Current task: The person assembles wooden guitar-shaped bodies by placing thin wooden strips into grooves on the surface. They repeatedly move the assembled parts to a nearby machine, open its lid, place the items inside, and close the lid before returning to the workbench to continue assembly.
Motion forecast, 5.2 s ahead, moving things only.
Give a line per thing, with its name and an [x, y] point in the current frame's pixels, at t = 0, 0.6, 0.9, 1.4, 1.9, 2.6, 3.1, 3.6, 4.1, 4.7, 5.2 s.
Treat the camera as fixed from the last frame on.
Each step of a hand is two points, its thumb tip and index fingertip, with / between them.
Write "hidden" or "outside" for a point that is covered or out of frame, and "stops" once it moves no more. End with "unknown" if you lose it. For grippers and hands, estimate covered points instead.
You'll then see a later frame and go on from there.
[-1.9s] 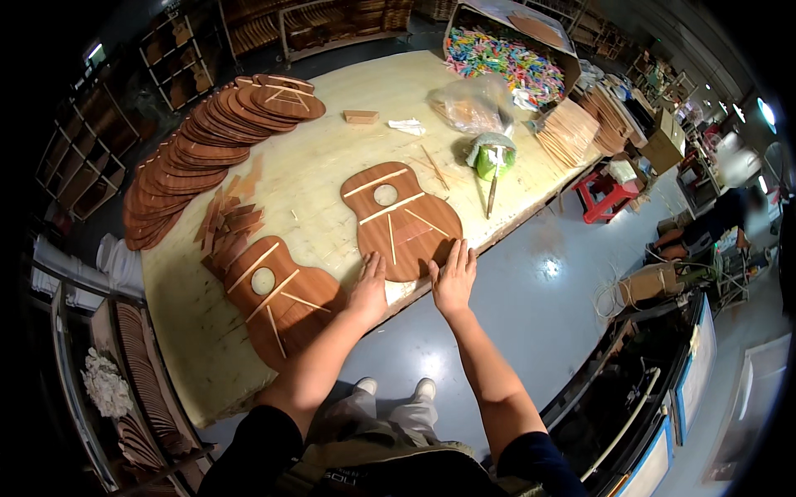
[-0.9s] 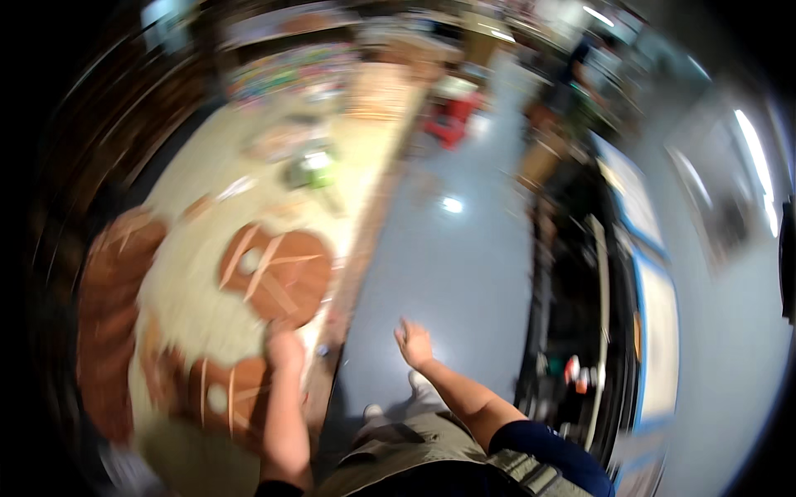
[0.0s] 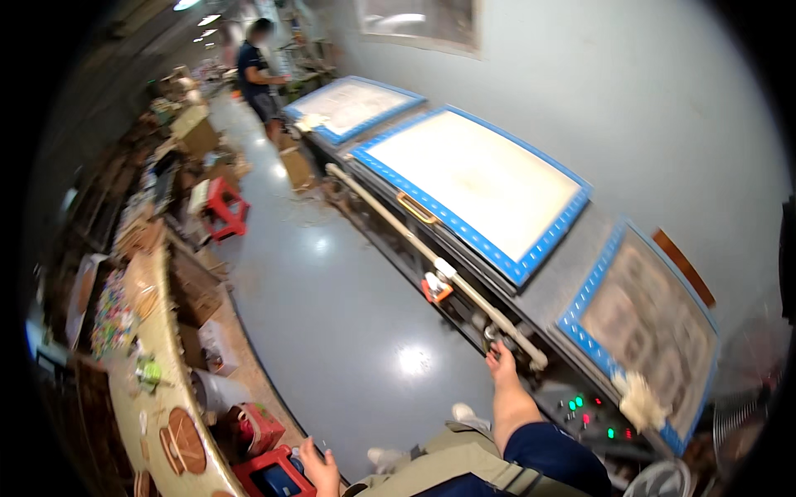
braced guitar-shaped wooden top: hidden hidden hidden hidden [617, 347] [632, 328] [606, 318] [623, 304] [407, 458] outside [117, 462]
braced guitar-shaped wooden top: hidden hidden hidden hidden hidden hidden [721, 338] [691, 307] [413, 467] outside [114, 460]
blue-framed press lid with taped handle: [644, 333] [644, 333] [644, 333] [645, 336] [668, 328] [710, 315] [714, 300] [714, 300] [714, 300] hidden hidden
left hand: [324, 454]/[307, 439] [394, 430]/[385, 414] [430, 428]/[426, 414] [436, 432]/[430, 421] [467, 403]/[464, 389] [624, 340]/[635, 326] [620, 318]/[620, 314] [629, 294]/[626, 289] [380, 450]/[384, 413] outside outside
right hand: [497, 341]/[492, 346] [588, 397]/[578, 397] [637, 419]/[626, 407] [631, 420]/[637, 407] [665, 412]/[672, 400] [723, 364]/[726, 362] [718, 353]/[722, 342] [688, 365]/[696, 355] outside/[478, 480] outside [130, 460]/[131, 456]

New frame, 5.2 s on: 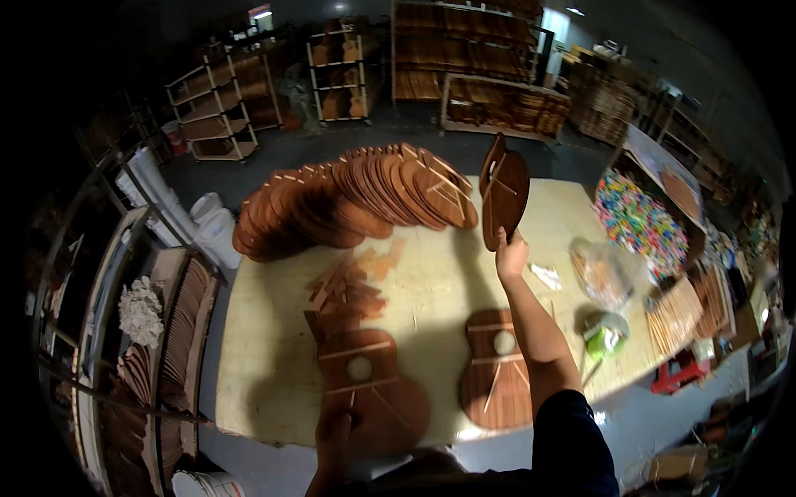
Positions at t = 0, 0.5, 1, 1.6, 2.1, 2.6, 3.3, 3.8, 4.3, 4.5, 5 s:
braced guitar-shaped wooden top: [498, 370] [498, 370] [498, 370] [505, 367] [508, 363] [330, 389] [310, 388] [324, 457] outside outside hidden
braced guitar-shaped wooden top: [371, 393] [371, 393] [371, 393] [371, 393] [371, 393] [371, 393] [386, 382] outside outside hidden outside
braced guitar-shaped wooden top: [500, 193] [436, 179] [436, 179] [447, 197] [447, 197] [447, 197] [447, 197] [447, 197] hidden hidden hidden
braced guitar-shaped wooden top: [505, 193] [441, 176] [441, 177] [450, 195] stops
left hand: [344, 419]/[344, 407] [355, 423]/[353, 413] [409, 419]/[412, 412] [484, 426]/[482, 422] [485, 427]/[480, 424] [356, 450]/[354, 435] [321, 448]/[320, 426] [309, 477]/[320, 449] outside outside outside
right hand: [502, 230]/[507, 233] [441, 215]/[444, 201] [442, 215]/[447, 187] [547, 374]/[551, 366] [557, 367]/[560, 362] [434, 383]/[433, 374] [426, 403]/[429, 380] outside unknown

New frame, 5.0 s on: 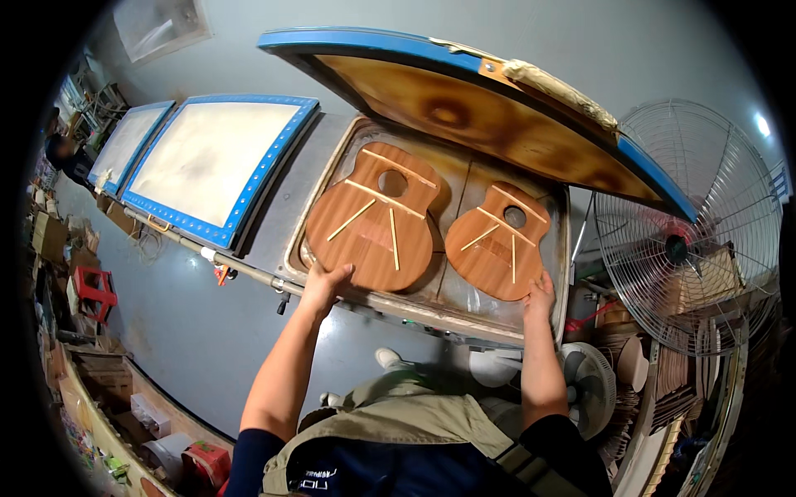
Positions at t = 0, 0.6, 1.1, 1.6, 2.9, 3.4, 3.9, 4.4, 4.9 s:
braced guitar-shaped wooden top: [376, 217] [404, 196] hidden hidden hidden hidden hidden hidden hidden
braced guitar-shaped wooden top: [500, 242] [524, 217] hidden hidden hidden hidden hidden hidden hidden
blue-framed press lid with taped handle: [479, 109] [495, 112] [445, 210] [442, 197] hidden hidden hidden hidden hidden
left hand: [350, 266]/[341, 253] [356, 270]/[320, 240] [305, 326]/[282, 317] [318, 303]/[287, 284] [334, 426]/[335, 432] [384, 436]/[382, 436] [358, 434]/[360, 421] [359, 420]/[363, 418] [347, 424]/[349, 418]
right hand: [534, 276]/[545, 266] [537, 114]/[562, 102] [453, 307]/[433, 265] [438, 307]/[435, 269] [313, 217]/[292, 196] [289, 250]/[269, 241] [298, 253]/[284, 243] [302, 256]/[291, 247] [303, 255]/[296, 248]

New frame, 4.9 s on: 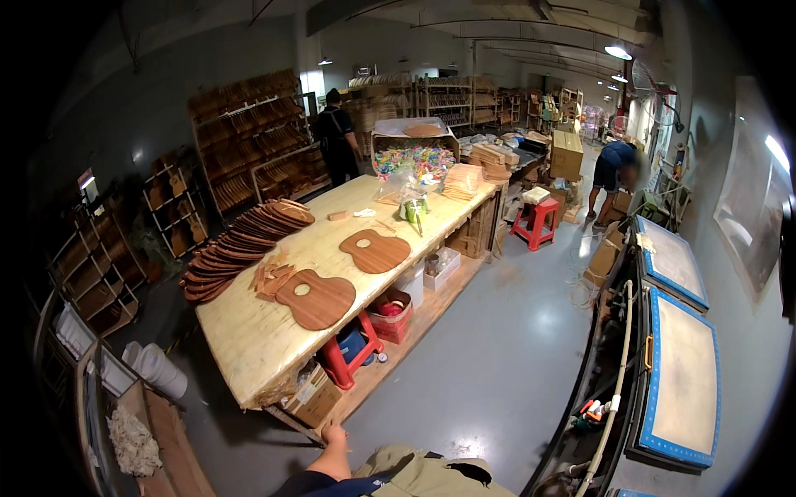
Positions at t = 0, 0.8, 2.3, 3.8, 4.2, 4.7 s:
bunch of thin wooden strips: hidden hidden [456, 202] [378, 255] [377, 253] [379, 261]
left hand: [334, 417]/[339, 421] [333, 410]/[331, 413] [364, 275]/[362, 279] [388, 269]/[385, 269] [381, 259]/[380, 255] [386, 266]/[385, 265]
right hand: [501, 452]/[512, 446] [518, 451]/[520, 450] [454, 213]/[458, 203] [392, 248]/[387, 244] [393, 255]/[390, 255] [395, 255]/[391, 252]

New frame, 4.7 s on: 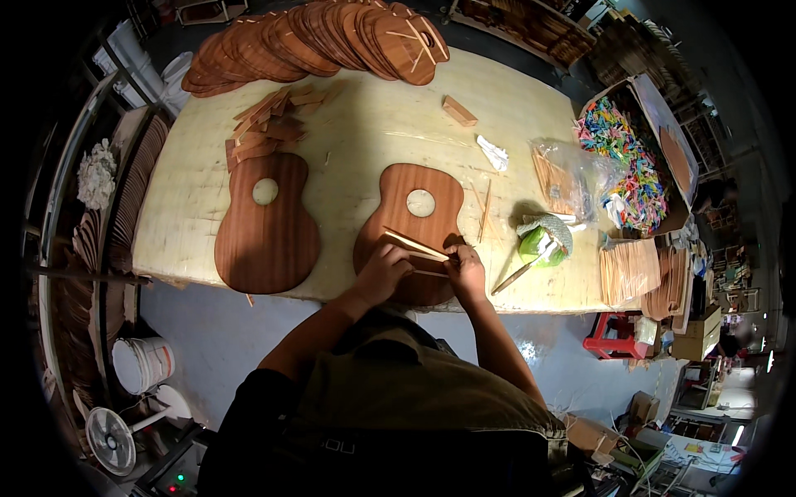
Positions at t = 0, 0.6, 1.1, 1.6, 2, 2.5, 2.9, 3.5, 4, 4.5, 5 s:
bunch of thin wooden strips: [418, 250] [422, 262] [428, 270] [421, 268] [424, 265] [419, 265] [417, 263] [405, 263] [412, 265] [419, 268] [427, 270]
spare thin wooden strips: [484, 210] [484, 210] [484, 210] [484, 210] [484, 210] [484, 210] [480, 212] [430, 235] [424, 234] [430, 238] [454, 237]
left hand: [410, 273]/[409, 270] [410, 273]/[410, 270] [403, 272]/[412, 267] [397, 268]/[405, 262] [398, 267]/[405, 261] [394, 266]/[405, 260] [393, 267]/[403, 260] [386, 276]/[404, 262] [386, 270]/[398, 256] [381, 264]/[397, 249] [399, 276]/[415, 265]
right hand: [448, 263]/[449, 255] [447, 271]/[441, 265] [461, 249]/[463, 248] [457, 247]/[456, 244] [466, 242]/[466, 230] [477, 239]/[485, 223] [480, 231]/[487, 231] [430, 255]/[431, 252] [425, 254]/[427, 254] [428, 257]/[433, 257] [460, 267]/[457, 264]

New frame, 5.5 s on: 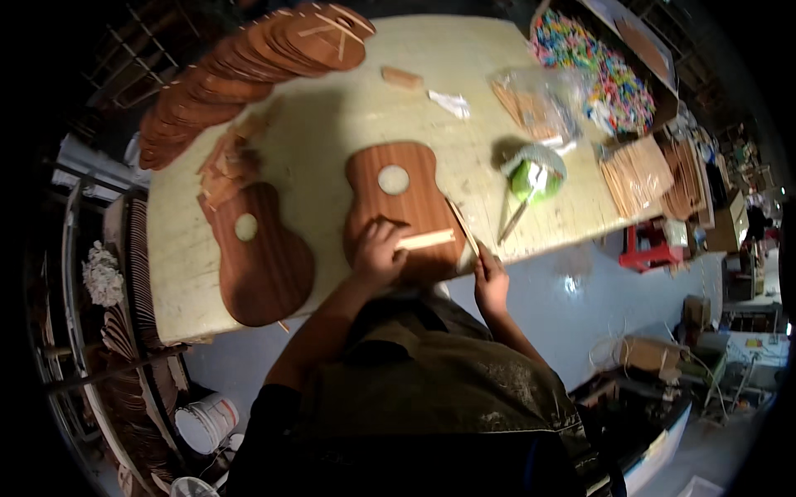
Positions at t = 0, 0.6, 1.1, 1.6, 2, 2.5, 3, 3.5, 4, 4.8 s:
bunch of thin wooden strips: [423, 240] [418, 241] [412, 241] [401, 242] [401, 239] [411, 215] [448, 210] [493, 208] [487, 203] [474, 203]
spare thin wooden strips: [464, 227] [445, 243] [596, 223] hidden hidden hidden hidden hidden hidden hidden
long-handled glue brush: [517, 215] [517, 215] [517, 215] [516, 205] [517, 201] [565, 184] [562, 192] [565, 186] [558, 181] [520, 198]
left hand: [403, 250]/[408, 232] [404, 250]/[414, 237] [396, 249]/[398, 240] [388, 245]/[386, 241] [390, 245]/[386, 242] [402, 231]/[399, 221] [442, 200]/[450, 199] [494, 195]/[504, 202] [482, 187]/[497, 197] [467, 187]/[481, 198]
right hand: [480, 262]/[480, 246] [462, 275]/[463, 259] [590, 247]/[595, 250] [502, 205]/[515, 213] [496, 212]/[498, 210] [563, 205]/[560, 199] [562, 199]/[558, 196] [557, 207]/[554, 199] [548, 213]/[553, 199] [525, 218]/[526, 205]

